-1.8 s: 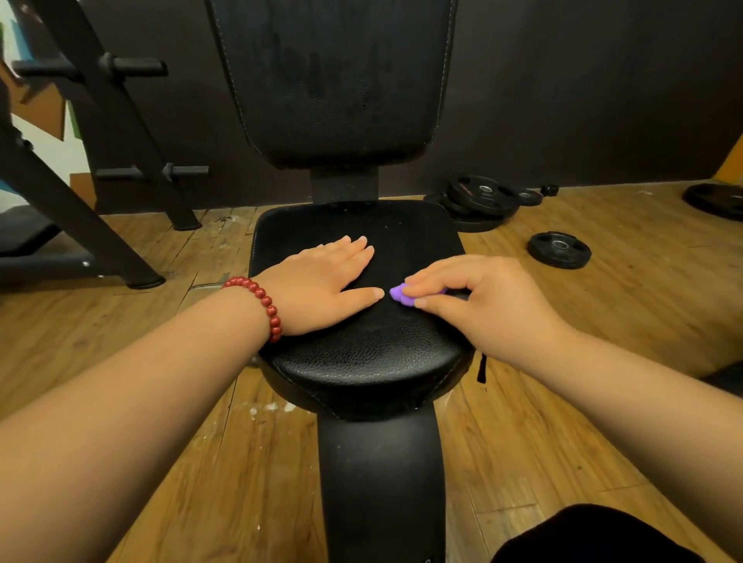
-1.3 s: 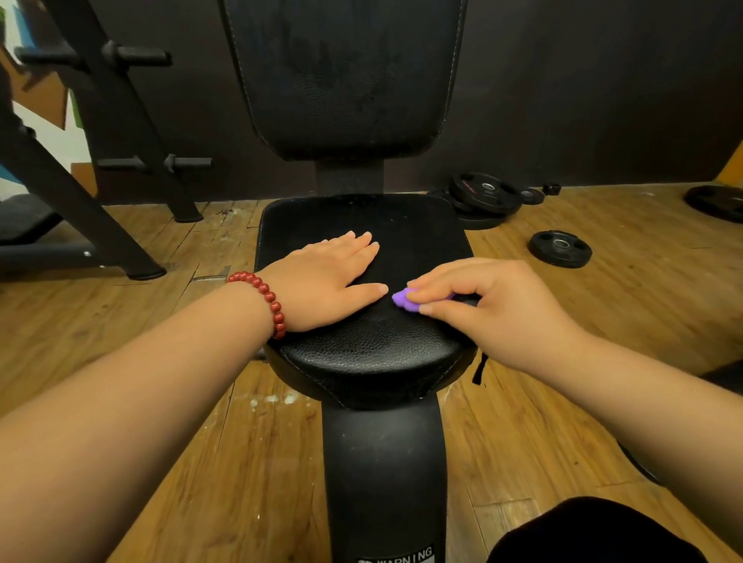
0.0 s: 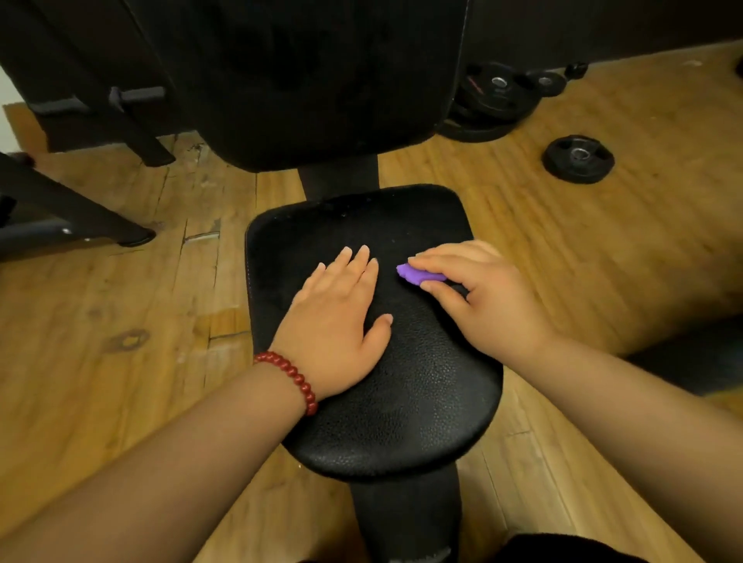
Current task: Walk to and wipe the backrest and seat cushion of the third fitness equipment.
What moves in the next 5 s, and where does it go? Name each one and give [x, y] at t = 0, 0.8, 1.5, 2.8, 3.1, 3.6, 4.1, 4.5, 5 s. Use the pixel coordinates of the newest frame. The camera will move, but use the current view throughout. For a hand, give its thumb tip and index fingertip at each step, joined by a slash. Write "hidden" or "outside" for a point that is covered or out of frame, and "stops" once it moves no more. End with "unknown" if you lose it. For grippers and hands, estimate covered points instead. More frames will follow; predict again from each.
purple and dark gray towel: [420, 275] [511, 323] [506, 313] [490, 266] [472, 221] [459, 192] [469, 213] [472, 213] [471, 222]
left hand: [394, 311]/[377, 251] [482, 302]/[454, 251] [475, 306]/[448, 259] [461, 256]/[432, 214] [458, 256]/[431, 215] [454, 255]/[429, 217] [452, 255]/[431, 218] [453, 254]/[432, 216] [390, 248]/[382, 215]
right hand: [426, 279]/[413, 257] [508, 332]/[510, 294] [504, 325]/[506, 285] [487, 281]/[489, 243] [475, 227]/[467, 208] [465, 193]/[455, 184] [472, 213]/[461, 201] [477, 219]/[469, 201] [474, 232]/[465, 201]

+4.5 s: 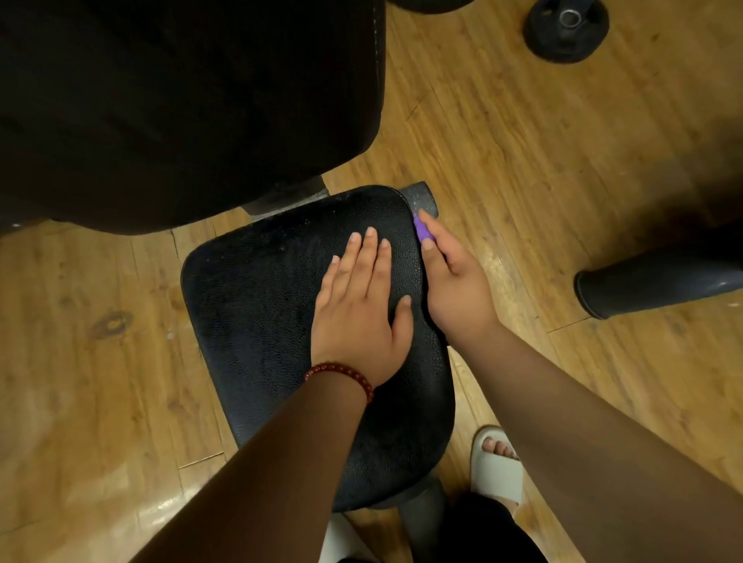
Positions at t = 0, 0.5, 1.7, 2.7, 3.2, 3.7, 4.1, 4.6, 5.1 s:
purple and dark gray towel: [423, 229] [416, 276] [224, 315] [203, 310] [208, 323] [224, 349] [216, 336] [251, 432] [257, 444]
left hand: [403, 293]/[379, 240] [335, 307]/[321, 261] [210, 300]/[179, 268] [185, 279]/[175, 274] [185, 295]/[194, 291] [195, 324]/[198, 313] [178, 306]/[185, 295] [218, 401]/[214, 379] [228, 422]/[206, 396]
right hand: [427, 240]/[419, 211] [419, 291]/[408, 248] [231, 274]/[235, 255] [227, 277]/[234, 255] [228, 280]/[235, 257] [226, 294]/[235, 258] [241, 306]/[228, 264] [256, 389]/[256, 330] [263, 384]/[259, 333]

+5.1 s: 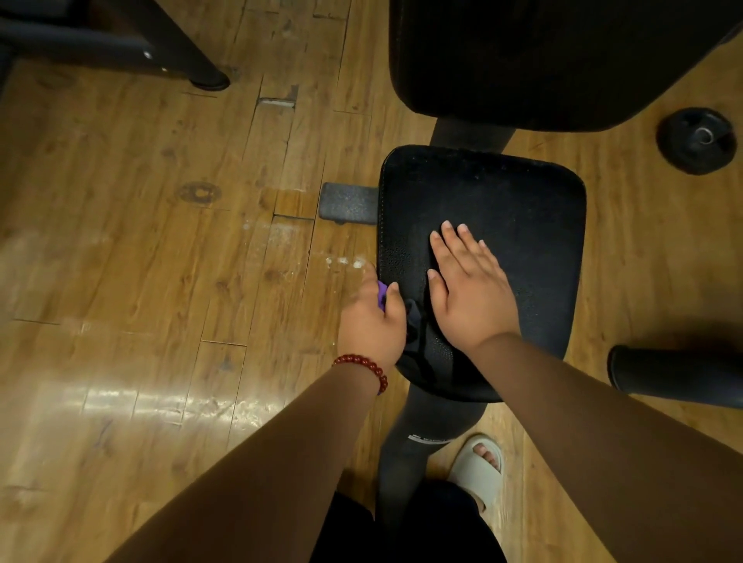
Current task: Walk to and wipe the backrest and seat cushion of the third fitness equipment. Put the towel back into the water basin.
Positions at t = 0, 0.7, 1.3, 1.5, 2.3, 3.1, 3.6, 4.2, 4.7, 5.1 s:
purple and dark gray towel: [396, 313] [394, 339] hidden hidden hidden hidden hidden hidden hidden hidden
left hand: [391, 283]/[366, 260] [398, 321]/[367, 288] [358, 369]/[358, 304] [352, 399]/[342, 320] outside unknown
right hand: [434, 266]/[437, 231] [432, 309]/[437, 264] [430, 392]/[423, 327] [429, 414]/[399, 339] outside unknown

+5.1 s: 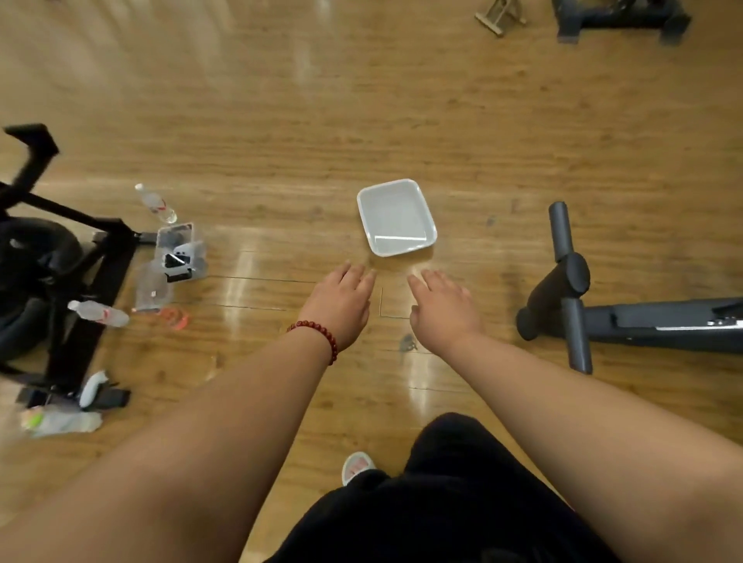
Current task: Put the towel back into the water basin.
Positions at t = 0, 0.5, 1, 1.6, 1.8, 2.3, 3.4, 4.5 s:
purple and dark gray towel: hidden hidden hidden [424, 37] [426, 37] [435, 66] [440, 52] [442, 110]
left hand: [369, 295]/[372, 261] [374, 137]/[377, 114] [397, 50]/[406, 36] [426, 40]/[455, 22] [428, 48]/[466, 19] [444, 50]/[444, 46] [456, 28]/[458, 34] [451, 104]/[453, 112]
right hand: [414, 298]/[410, 265] [403, 151]/[400, 130] [425, 75]/[431, 61] [439, 28]/[449, 35] [433, 29]/[425, 26] [459, 59]/[448, 60] [459, 30]/[464, 39] [459, 102]/[458, 95]

